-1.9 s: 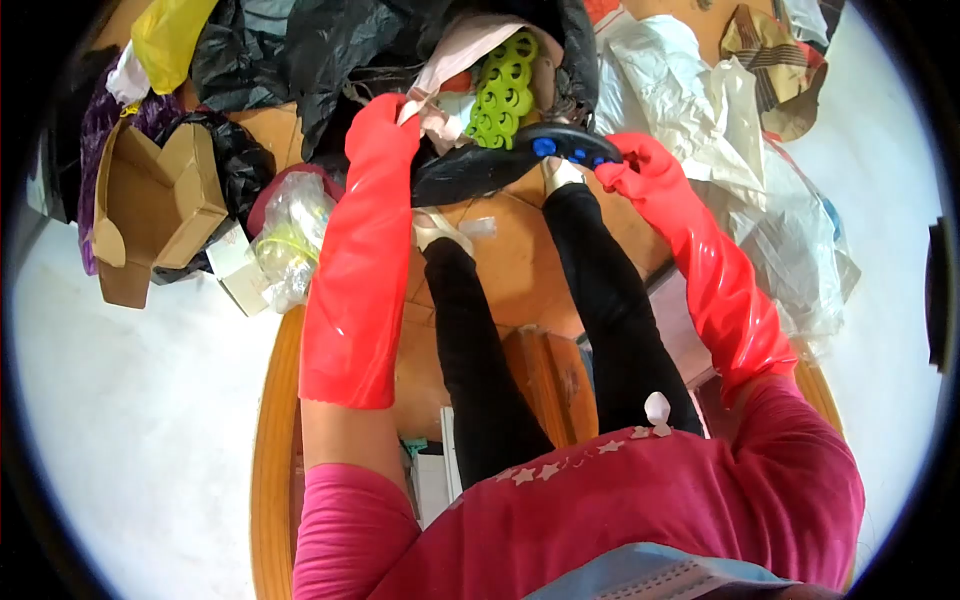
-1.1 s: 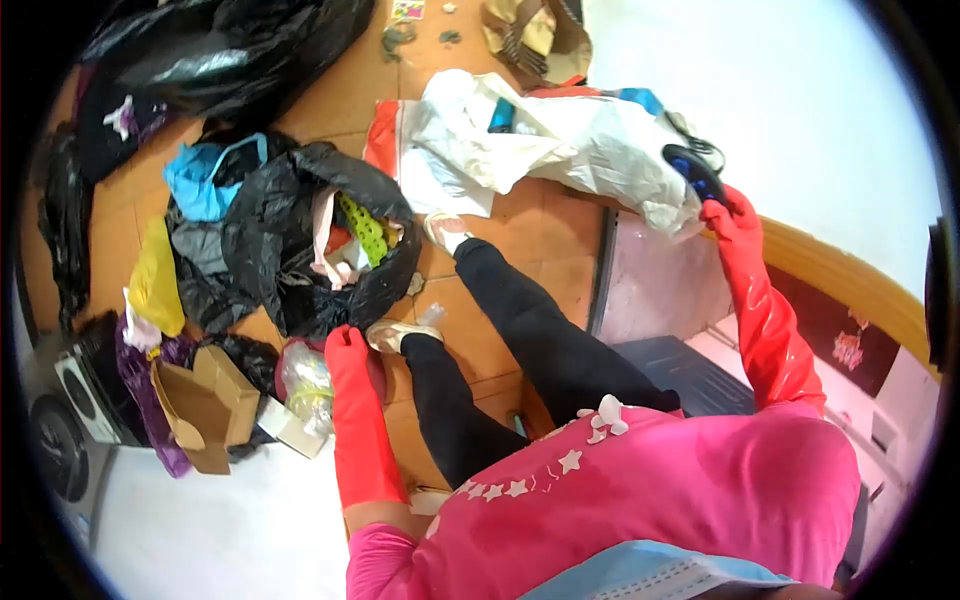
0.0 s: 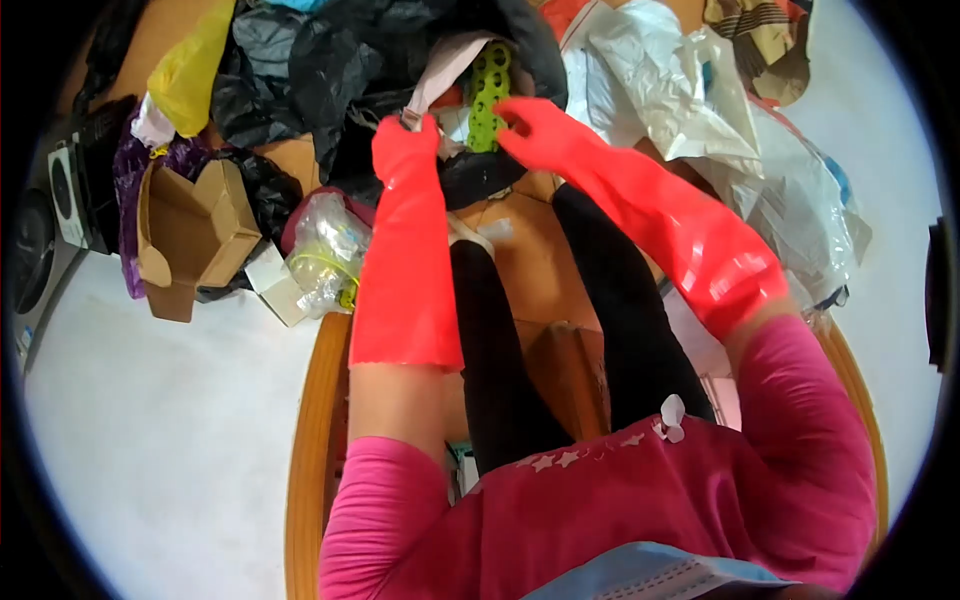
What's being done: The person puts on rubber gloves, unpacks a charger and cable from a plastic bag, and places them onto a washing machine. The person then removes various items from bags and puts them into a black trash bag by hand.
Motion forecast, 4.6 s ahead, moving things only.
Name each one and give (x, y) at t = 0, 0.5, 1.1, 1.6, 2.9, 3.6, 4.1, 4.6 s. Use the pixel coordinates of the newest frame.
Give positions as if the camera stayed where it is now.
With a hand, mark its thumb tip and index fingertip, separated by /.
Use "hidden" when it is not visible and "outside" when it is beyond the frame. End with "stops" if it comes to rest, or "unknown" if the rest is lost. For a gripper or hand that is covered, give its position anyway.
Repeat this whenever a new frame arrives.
pale pink tote bag: (462, 82) (441, 129) (458, 83) (454, 90) (479, 104) stops
red plastic bag with white strings: (449, 97) (457, 101) (469, 106) (508, 115) (907, 359) (903, 414) (858, 280) (891, 278)
left hand: (431, 117)/(402, 119) (411, 119)/(402, 124) (410, 118)/(399, 122) (423, 147)/(418, 152) unknown
right hand: (503, 132)/(499, 108) (430, 99)/(441, 81) (486, 114)/(485, 115) (541, 126)/(528, 120) (896, 396)/(901, 378) (887, 441)/(896, 427) (858, 306)/(857, 293) (903, 288)/(908, 282)

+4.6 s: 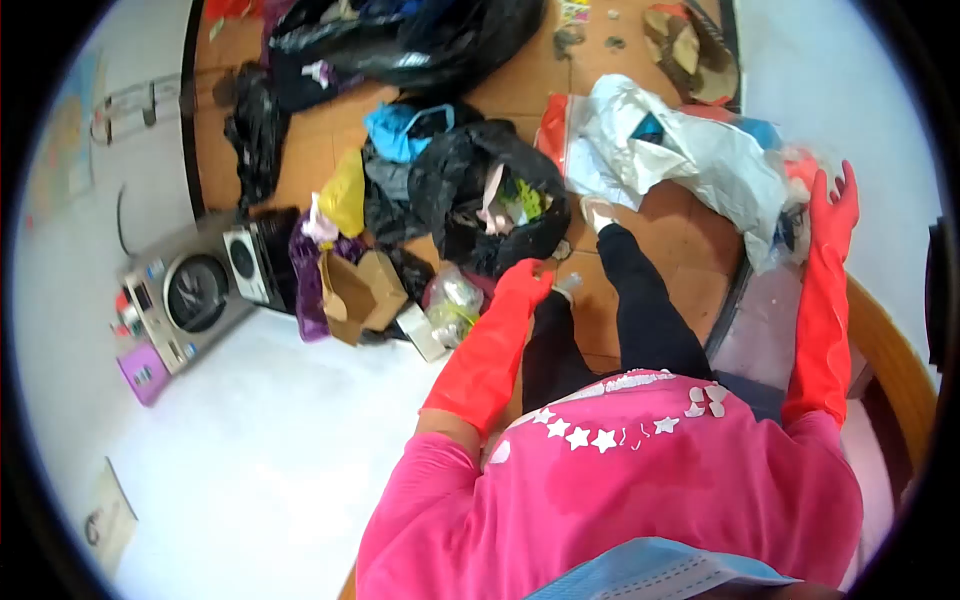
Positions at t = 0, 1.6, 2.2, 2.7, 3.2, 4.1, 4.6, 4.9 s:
pale pink tote bag: (502, 199) (499, 209) (492, 214) (487, 221) (487, 225) (496, 214) stops
left hand: (551, 275)/(539, 262) (471, 226)/(468, 224) (473, 224)/(472, 225) (460, 226)/(466, 228) (461, 220)/(466, 223) (465, 220)/(466, 224) stops
right hand: (814, 170)/(833, 162) (501, 189)/(482, 183) (515, 214)/(512, 211) (506, 218)/(496, 218) (498, 178)/(496, 173) (516, 198)/(517, 202) (518, 199)/(518, 190) (546, 201)/(544, 193)

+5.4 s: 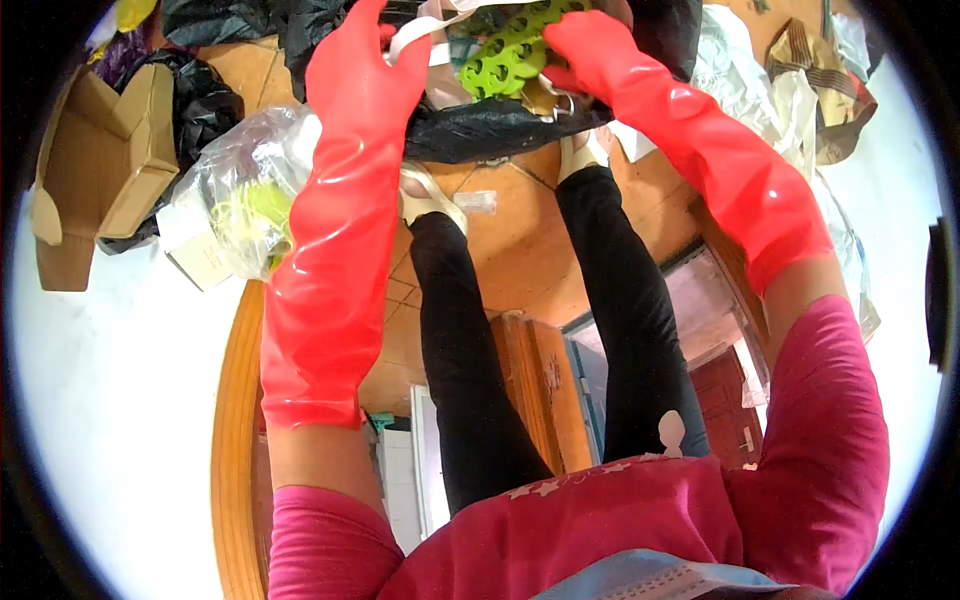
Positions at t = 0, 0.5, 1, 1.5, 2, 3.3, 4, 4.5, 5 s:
pale pink tote bag: (518, 42) (528, 39) (541, 45) (537, 42) (540, 39) (537, 47) (539, 51) (500, 37) (479, 38)
green plastic ring hangers: (513, 48) (532, 42) (557, 36) stops
left hand: (432, 29)/outside (504, 51)/(480, 22) (514, 66)/(500, 27) (499, 65)/(479, 24) (510, 83)/(501, 35) (533, 70)/(516, 38) (474, 18)/(483, 11) (519, 89)/(516, 54) (505, 119)/(486, 68)
right hand: (557, 65)/(557, 44) (521, 1)/outside (573, 86)/(562, 59) (592, 117)/(580, 108) (577, 114)/(556, 96) (595, 156)/(555, 148) (577, 123)/(549, 110) (579, 43)/(571, 39) (515, 32)/(481, 47)

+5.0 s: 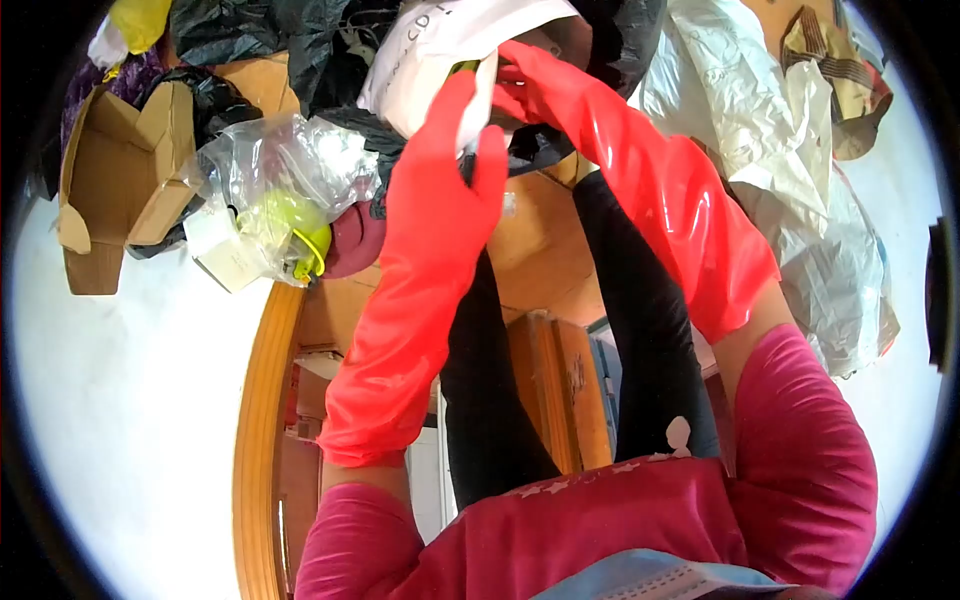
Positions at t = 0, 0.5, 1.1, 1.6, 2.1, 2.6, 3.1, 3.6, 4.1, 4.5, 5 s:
pale pink tote bag: (468, 52) (477, 50) (475, 61) (467, 62) (466, 54) (497, 55) (487, 62) (482, 50) (485, 52) (486, 57) (487, 65)
green plastic ring hangers: (466, 67) (478, 75) (494, 86) (531, 68) (570, 62) (409, 20) hidden hidden hidden hidden hidden
left hand: (493, 133)/(470, 84) (484, 88)/(439, 40) (384, 37)/(378, 37) (394, 61)/(383, 59) (367, 64)/(361, 64) (380, 60)/(368, 60) (377, 65)/(366, 74) (376, 58)/(360, 68) (381, 41)/(372, 76) (387, 46)/(378, 75) (352, 91)/(357, 93)
right hand: (506, 41)/(477, 58) (469, 44)/(468, 36) (514, 81)/(515, 77) (558, 55)/(562, 43) (627, 50)/(621, 33) outside outside (542, 49)/(555, 32) (537, 27)/(553, 15) (429, 75)/(448, 45) (403, 124)/(405, 73)

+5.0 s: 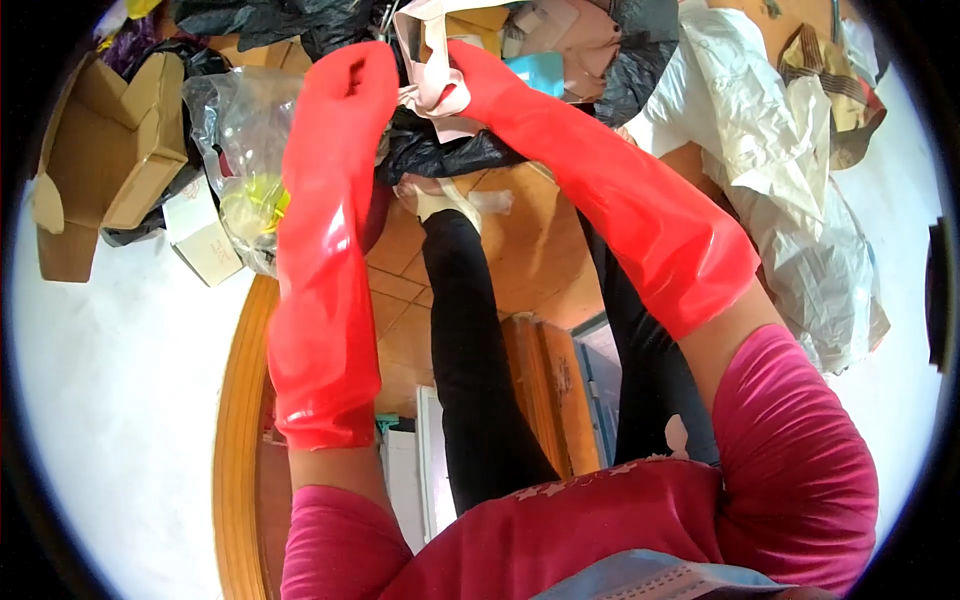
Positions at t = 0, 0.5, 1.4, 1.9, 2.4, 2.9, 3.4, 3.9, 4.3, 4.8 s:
white and clear charger pouch: hidden hidden hidden (550, 78) (602, 81) (628, 88) (631, 100) (634, 107) (624, 124) (567, 121)
left hand: (384, 53)/(383, 60) (529, 85)/(520, 76) (480, 86)/(465, 56) (473, 91)/(471, 46) (508, 96)/(497, 63) (531, 77)/(524, 40) (503, 64)/(508, 27) (528, 86)/(531, 46) (575, 119)/(576, 79) (531, 155)/(529, 156)
right hand: (417, 105)/(422, 54) (490, 36)/(466, 21) (557, 23)/(542, 12) (613, 59)/(594, 40) (628, 80)/(614, 75) (622, 99)/(594, 89) (594, 118)/(588, 109) (612, 87)/(588, 96) (565, 106)/(565, 95) (582, 108)/(553, 86)

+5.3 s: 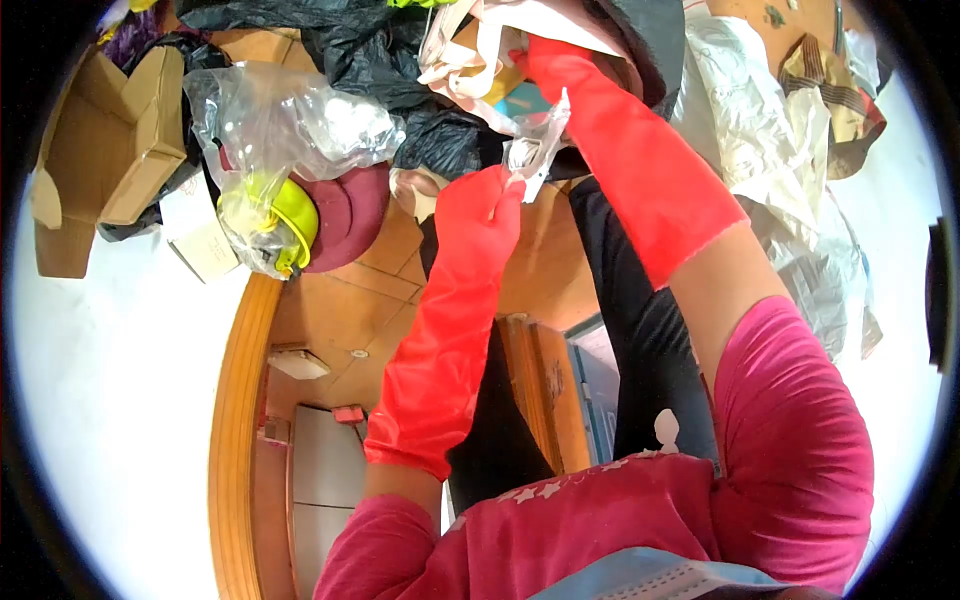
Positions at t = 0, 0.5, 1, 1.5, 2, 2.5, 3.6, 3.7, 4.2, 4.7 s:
white and clear charger pouch: (537, 150) (528, 159) (525, 171) (516, 182) (519, 236) outside hidden hidden hidden hidden
coiled white cable: hidden hidden hidden (525, 97) (621, 151) hidden hidden hidden hidden hidden
left hand: (515, 189)/(513, 183) (507, 195)/(503, 198) (505, 209)/(503, 202) (496, 222)/(493, 211) (488, 280)/(488, 271) outside unknown
right hand: (497, 32)/(512, 1) (542, 73)/(553, 50) (512, 113)/(527, 89) (536, 101)/(539, 85) (647, 157)/(622, 140) unknown

